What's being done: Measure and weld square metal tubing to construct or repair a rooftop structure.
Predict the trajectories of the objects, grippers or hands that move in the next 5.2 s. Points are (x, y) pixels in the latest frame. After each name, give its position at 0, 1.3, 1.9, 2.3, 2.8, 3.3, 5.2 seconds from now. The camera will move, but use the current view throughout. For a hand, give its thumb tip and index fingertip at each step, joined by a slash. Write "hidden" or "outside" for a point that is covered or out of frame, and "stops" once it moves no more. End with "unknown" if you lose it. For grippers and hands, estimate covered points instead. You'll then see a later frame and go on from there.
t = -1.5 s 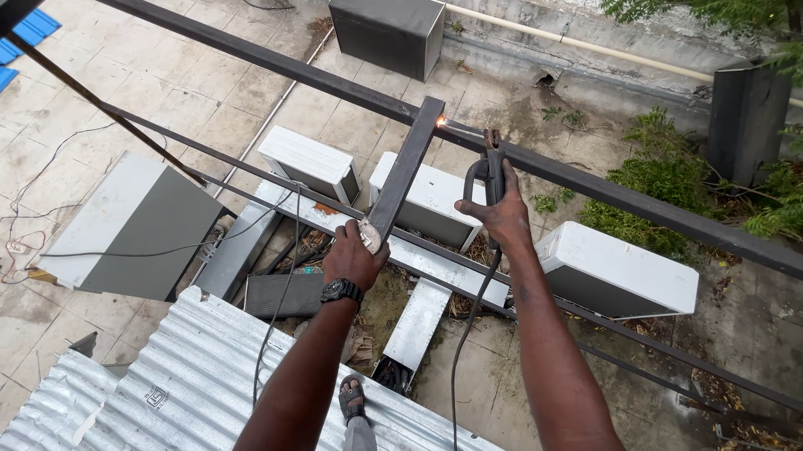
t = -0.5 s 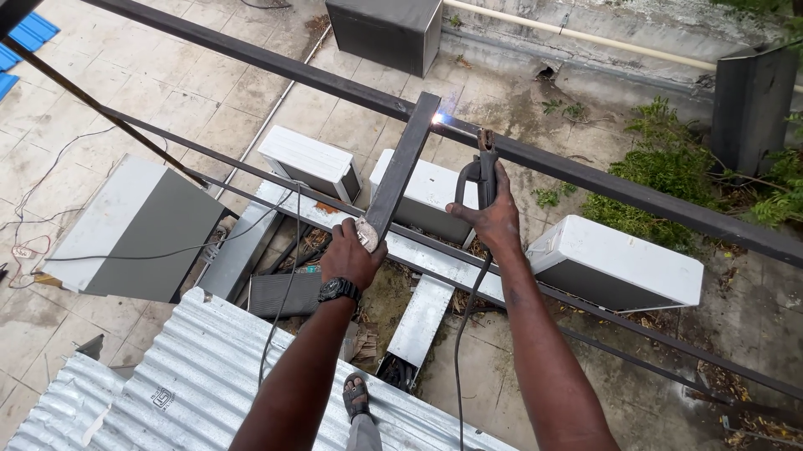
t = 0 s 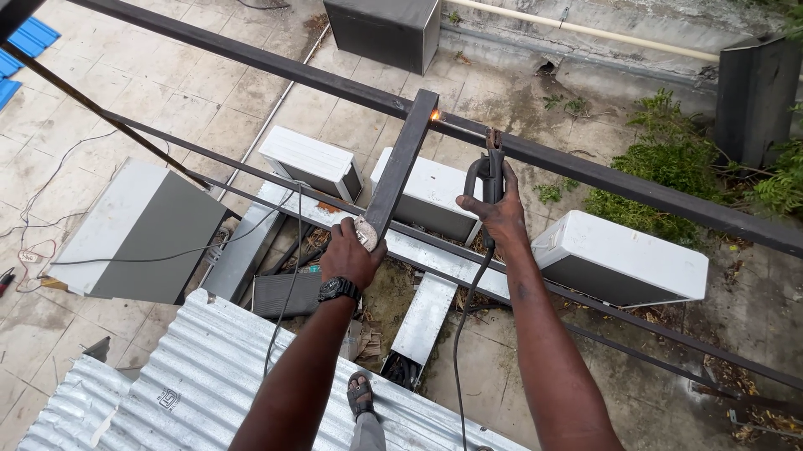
welding electrode holder with cable: (493, 178) (403, 141) (309, 147) (335, 142) (354, 145) (354, 147) hidden
small white and green tape measure: (365, 233) (386, 227) (387, 239) (389, 238) (388, 239) (390, 243) hidden
left hand: (384, 244)/(347, 225) (399, 248)/(373, 224) (398, 251)/(376, 226) (397, 254)/(376, 229) (399, 258)/(371, 228) (398, 258)/(372, 230) (300, 203)/(286, 198)
right hand: (457, 202)/(503, 163) (403, 124)/(396, 140) (295, 147)/(318, 141) (323, 142)/(342, 140) (341, 144)/(362, 143) (342, 144)/(363, 143) unknown

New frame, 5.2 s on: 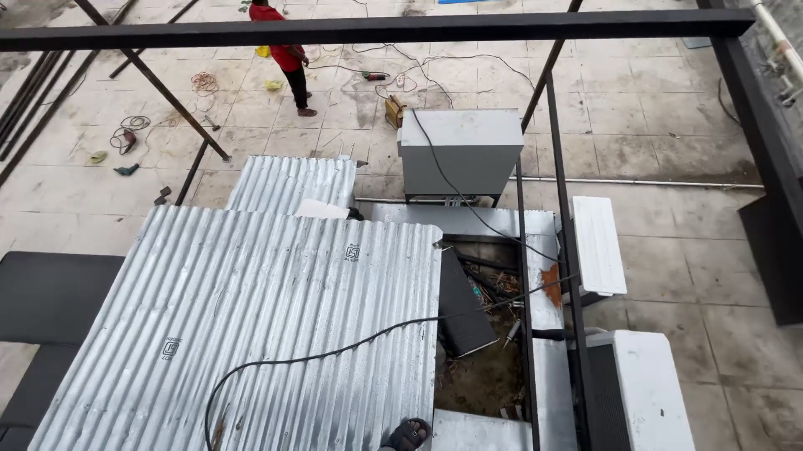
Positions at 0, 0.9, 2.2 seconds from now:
left hand: (685, 449)/(677, 422) outside outside

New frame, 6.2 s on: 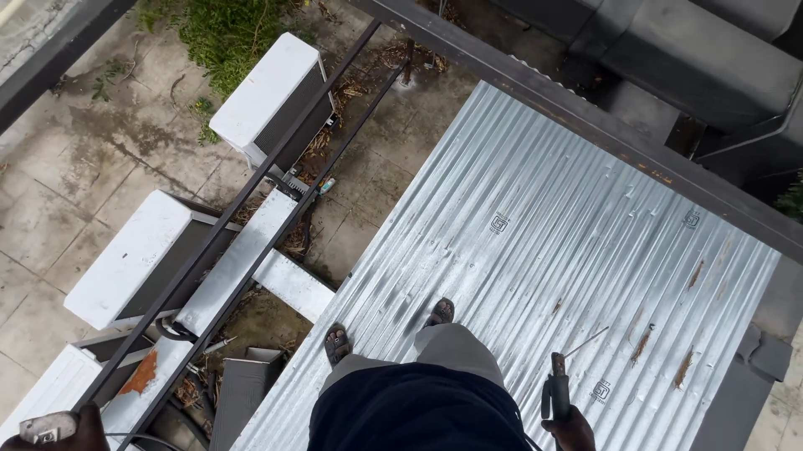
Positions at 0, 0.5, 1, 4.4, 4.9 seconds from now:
welding electrode holder with cable: (558, 391) (576, 343) (543, 225) hidden hidden
small white and green tape measure: (48, 428) (225, 392) (340, 369) hidden (528, 45)
right hand: (541, 422)/(553, 414) (577, 371)/(583, 357) (556, 241)/(554, 227) unknown

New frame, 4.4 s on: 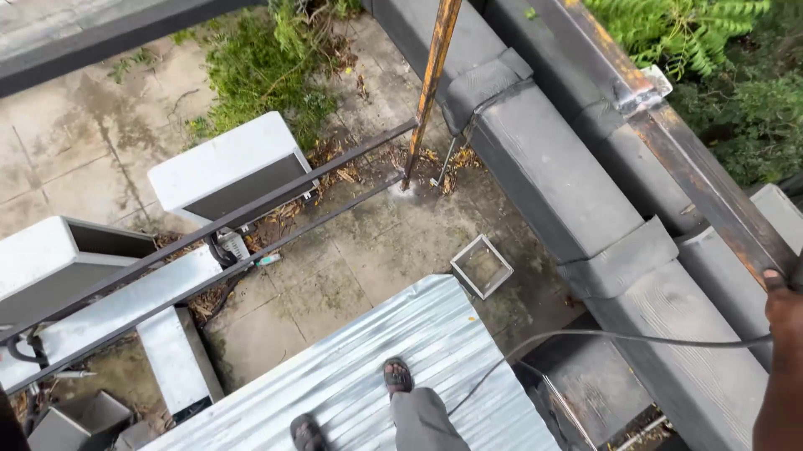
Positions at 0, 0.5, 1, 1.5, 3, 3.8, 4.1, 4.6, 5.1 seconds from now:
welding electrode holder with cable: hidden hidden hidden (780, 266) hidden outside outside outside outside
small white and green tape measure: hidden outside outside (322, 417) outside outside stops

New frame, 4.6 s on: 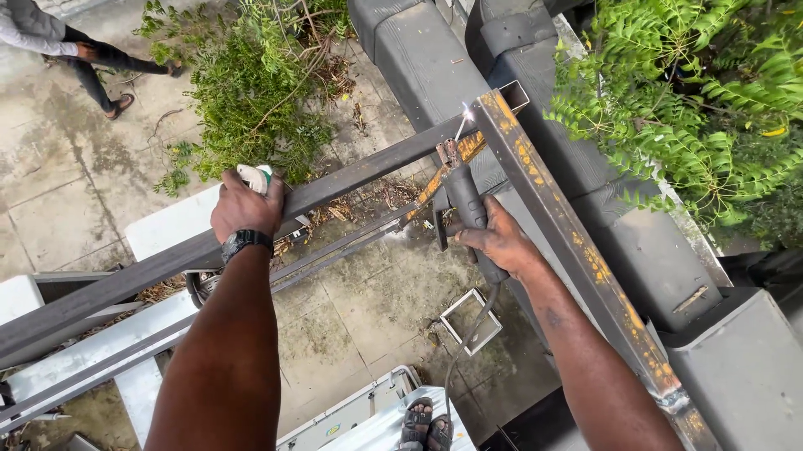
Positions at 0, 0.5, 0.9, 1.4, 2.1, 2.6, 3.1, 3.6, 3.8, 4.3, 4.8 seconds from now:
welding electrode holder with cable: (467, 204) (463, 210) (463, 213) (465, 213) (465, 205) (467, 205) (451, 213) (458, 208) (461, 207) (467, 201) (458, 198)
right hand: (460, 238)/(480, 198) (460, 243)/(484, 199) (464, 252)/(490, 206) (460, 246)/(489, 204) (456, 238)/(466, 205) (455, 234)/(460, 202) (445, 245)/(459, 201) (446, 237)/(479, 200) (448, 235)/(468, 199) (451, 226)/(457, 197) (440, 223)/(452, 198)

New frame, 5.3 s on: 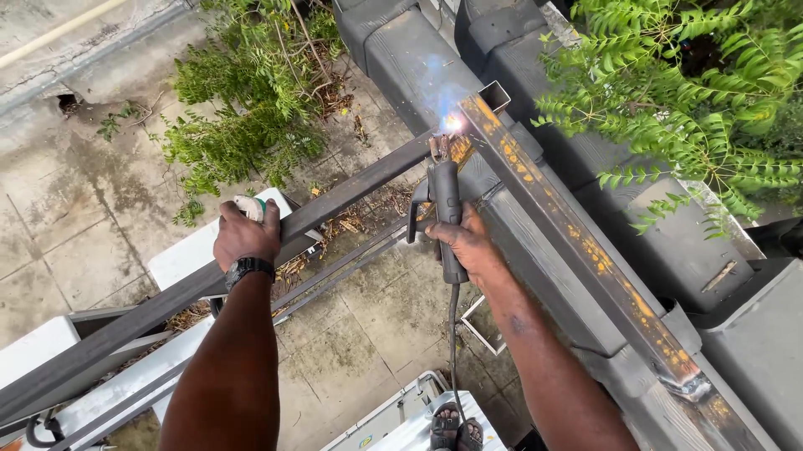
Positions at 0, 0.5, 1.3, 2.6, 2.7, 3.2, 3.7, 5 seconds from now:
welding electrode holder with cable: (447, 205) (445, 207) (446, 218) (452, 212) (452, 212) (450, 218) (451, 215) outside
small white and green tape measure: (250, 208) (250, 208) (250, 208) (250, 208) (249, 207) (250, 208) (248, 209) (375, 253)
left hand: (273, 205)/(231, 214) (273, 204)/(230, 214) (271, 205)/(232, 216) (271, 204)/(233, 216) (271, 204)/(232, 215) (271, 202)/(231, 212) (271, 205)/(230, 212) (387, 268)/(368, 251)
right hand: (431, 231)/(443, 208) (429, 232)/(444, 206) (432, 245)/(449, 211) (438, 239)/(449, 211) (438, 239)/(449, 210) (438, 246)/(450, 206) (442, 242)/(458, 209) outside

